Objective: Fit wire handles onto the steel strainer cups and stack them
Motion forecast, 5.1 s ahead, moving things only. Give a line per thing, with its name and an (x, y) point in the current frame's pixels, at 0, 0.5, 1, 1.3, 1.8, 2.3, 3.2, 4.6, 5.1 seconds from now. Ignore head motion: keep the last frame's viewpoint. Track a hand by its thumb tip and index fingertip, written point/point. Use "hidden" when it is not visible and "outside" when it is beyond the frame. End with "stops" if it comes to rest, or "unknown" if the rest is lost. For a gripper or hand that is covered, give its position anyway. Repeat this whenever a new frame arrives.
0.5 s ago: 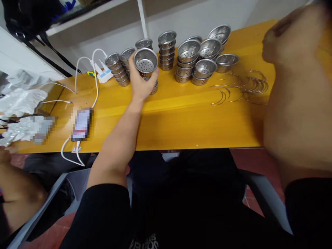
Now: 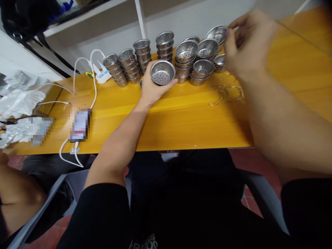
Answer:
steel strainer cup: (162, 73) (167, 75) (175, 80) (176, 81) (172, 80) (172, 81) (170, 79) (226, 55) (228, 55)
steel strainer cup: (142, 83) (142, 83) (142, 83) (142, 83) (142, 83) (142, 83) (142, 83) (149, 82) (147, 80)
curved wire handle: hidden hidden (180, 72) (179, 72) (177, 80) (176, 82) (172, 81) hidden hidden
left hand: (179, 80)/(163, 63) (176, 85)/(166, 65) (184, 94)/(173, 69) (184, 93)/(174, 71) (179, 92)/(173, 72) (181, 92)/(173, 73) (176, 91)/(170, 69) (157, 88)/(147, 78) (156, 84)/(148, 75)

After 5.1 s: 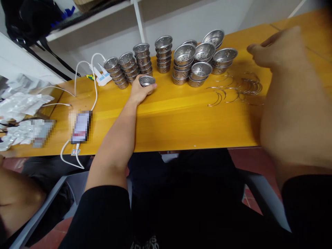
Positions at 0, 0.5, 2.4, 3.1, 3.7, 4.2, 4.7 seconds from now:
steel strainer cup: (147, 82) (149, 82) (163, 75) (169, 80) stops
curved wire handle: hidden hidden hidden (175, 72) (173, 75) (173, 82) (171, 81)
left hand: (156, 86)/(147, 78) (159, 87)/(150, 76) (176, 84)/(163, 64) (183, 92)/(171, 71) (177, 91)/(172, 74) stops
right hand: (246, 50)/(255, 52) (245, 80)/(262, 73) unknown

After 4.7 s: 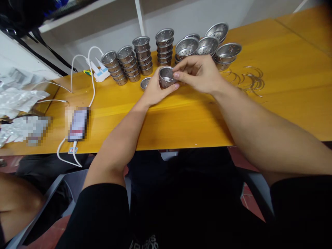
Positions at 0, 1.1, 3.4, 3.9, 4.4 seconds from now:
steel strainer cup: (168, 76) (166, 73) hidden (230, 44) (230, 44)
steel strainer cup: (145, 84) (145, 84) (145, 84) (152, 83) (152, 77)
left hand: (176, 88)/(171, 69) (171, 85)/(167, 64) (155, 71)/(148, 62) (155, 89)/(148, 69) (159, 87)/(147, 65)
right hand: (172, 78)/(173, 72) (168, 89)/(168, 83) unknown

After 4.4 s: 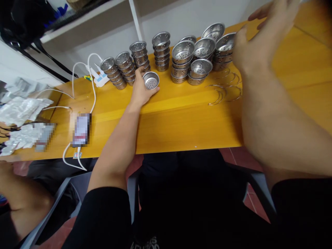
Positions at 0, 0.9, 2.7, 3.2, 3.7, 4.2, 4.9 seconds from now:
steel strainer cup: (151, 81) (157, 80) (164, 81) (167, 84) stops
curved wire handle: hidden hidden hidden (194, 81) (175, 76) (175, 76) (170, 84)
left hand: (159, 88)/(146, 67) (166, 88)/(155, 69) (167, 91)/(164, 71) (174, 94)/(167, 75) (177, 96)/(169, 74) (177, 94)/(170, 74) (178, 93)/(172, 74)
right hand: (241, 43)/(248, 21) (244, 43)/(242, 45) unknown

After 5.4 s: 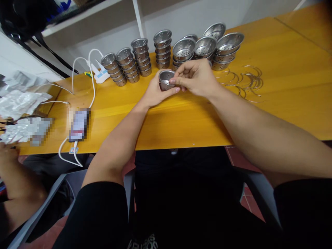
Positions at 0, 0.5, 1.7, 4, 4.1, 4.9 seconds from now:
steel strainer cup: (168, 80) (164, 77) (202, 63) stops
steel strainer cup: (108, 60) (108, 60) (108, 60) (108, 67) (108, 68) (127, 66)
steel strainer cup: (111, 66) (111, 66) (111, 66) (111, 75) (111, 75) (128, 75)
left hand: (177, 93)/(172, 72) (173, 89)/(167, 67) (168, 82)/(161, 67) (124, 71)/(121, 81) (116, 69)/(110, 79) unknown
right hand: (165, 81)/(174, 80) (169, 87)/(171, 83) (199, 77)/(208, 66) (165, 97)/(175, 97) stops

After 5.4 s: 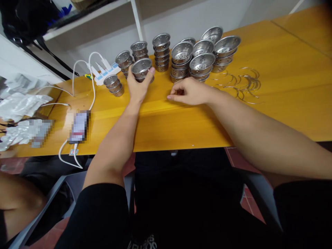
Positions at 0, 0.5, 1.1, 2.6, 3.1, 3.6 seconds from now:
steel strainer cup: (141, 68) (143, 77) (142, 78) (151, 70) (161, 75) (167, 81)
steel strainer cup: (142, 77) (143, 84) stops
curved wire handle: hidden hidden hidden (227, 83) (226, 82) (215, 80)
left hand: (152, 69)/(141, 66) (152, 78)/(141, 73) (154, 82)/(139, 74) (167, 74)/(148, 60) (176, 86)/(161, 66) (176, 93)/(166, 72)
right hand: (167, 99)/(173, 100) (167, 101)/(171, 102) (217, 90)/(223, 90) (233, 89)/(244, 88) (229, 87)/(242, 87) (212, 83)/(210, 76)

